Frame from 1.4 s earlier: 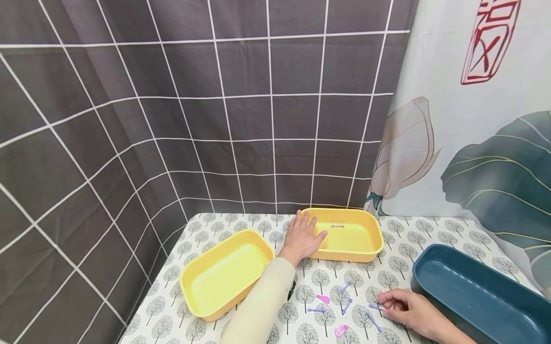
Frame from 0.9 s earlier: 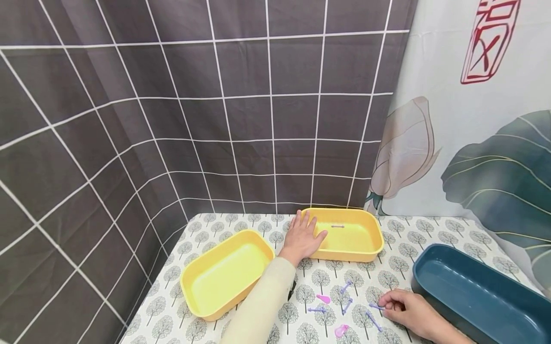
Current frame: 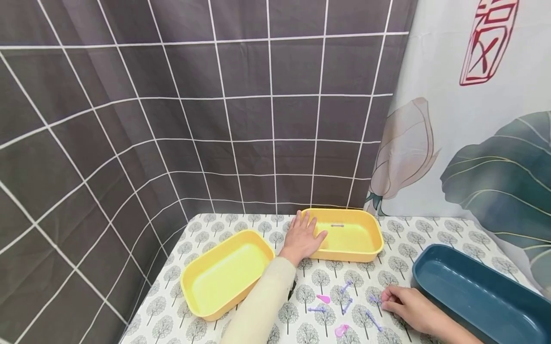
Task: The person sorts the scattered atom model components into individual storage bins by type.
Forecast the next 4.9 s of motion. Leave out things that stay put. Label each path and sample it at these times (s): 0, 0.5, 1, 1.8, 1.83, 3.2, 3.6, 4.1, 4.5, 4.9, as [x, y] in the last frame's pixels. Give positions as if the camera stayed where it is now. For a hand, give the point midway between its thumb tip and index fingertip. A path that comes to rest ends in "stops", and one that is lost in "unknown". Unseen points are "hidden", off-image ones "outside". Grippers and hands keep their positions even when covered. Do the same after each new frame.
purple bond stick: [378, 301] [372, 280] [366, 255] [359, 233] [359, 232] [350, 229] stops
right hand: [387, 308] [380, 284] [375, 260] [369, 238] [369, 237] [365, 226] [365, 235] [364, 251] [361, 261] [358, 272]

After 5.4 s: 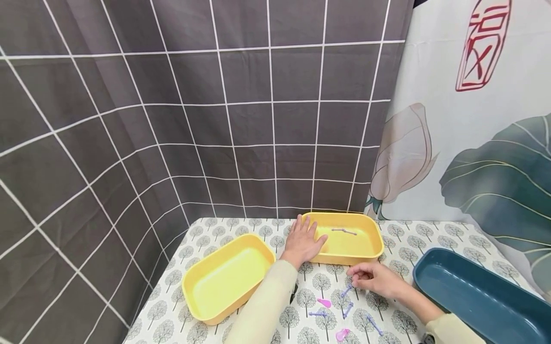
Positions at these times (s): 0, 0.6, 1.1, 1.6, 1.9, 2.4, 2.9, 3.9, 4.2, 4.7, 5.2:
purple bond stick: [347, 291] [347, 291] [347, 291] [346, 291] [346, 288] [343, 274] [346, 256] [348, 229] [347, 226] [334, 232] [334, 232]
right hand: [355, 283] [353, 289] [354, 292] [354, 292] [354, 291] [352, 279] [355, 258] [358, 230] [357, 228] stops

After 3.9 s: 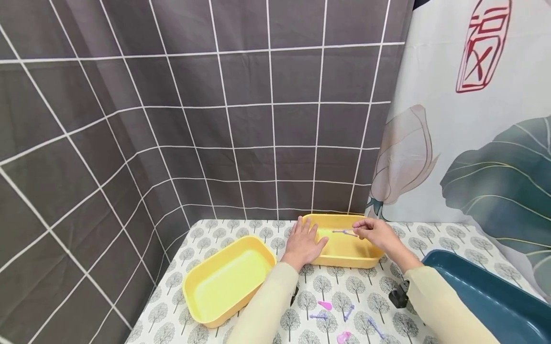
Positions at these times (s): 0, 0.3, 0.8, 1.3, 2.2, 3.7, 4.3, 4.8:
purple bond stick: [349, 231] [347, 228] [335, 233] stops
right hand: [359, 231] [358, 229] [355, 224] [355, 228] [351, 259] [357, 311] stops

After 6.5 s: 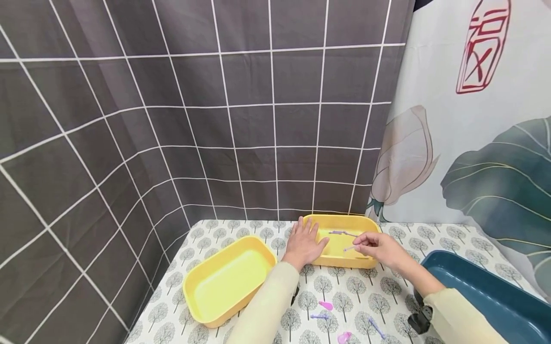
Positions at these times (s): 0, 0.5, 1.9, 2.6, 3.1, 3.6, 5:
purple bond stick: [350, 248] [349, 235] [339, 235] stops
right hand: [358, 249] [358, 237] [357, 235] [368, 259] [371, 282] [379, 304] [385, 335]

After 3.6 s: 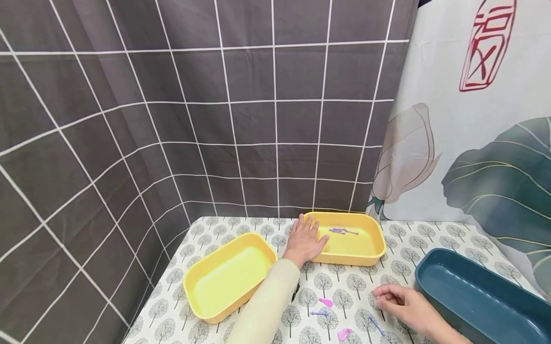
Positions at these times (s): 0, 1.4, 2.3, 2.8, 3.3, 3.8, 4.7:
purple bond stick: [377, 325] [375, 323] [373, 317] [372, 301] [372, 284] [367, 264] [363, 237]
right hand: [379, 301] [385, 332] [384, 323] [382, 307] [381, 288] [379, 268] [372, 241]

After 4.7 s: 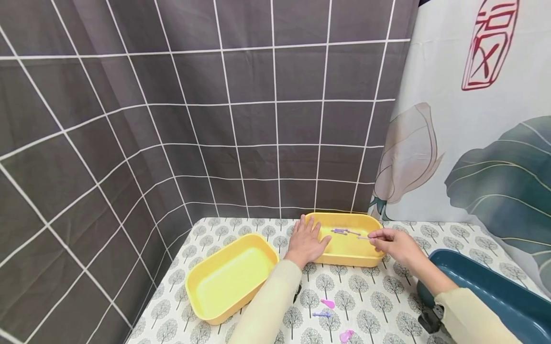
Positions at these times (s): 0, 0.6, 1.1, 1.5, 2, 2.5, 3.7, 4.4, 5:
purple bond stick: [365, 238] [358, 228] [356, 224] [355, 246] stops
right hand: [374, 242] [369, 232] [366, 227] [366, 227] [356, 240] [351, 265] [333, 316] [331, 324] [332, 321]

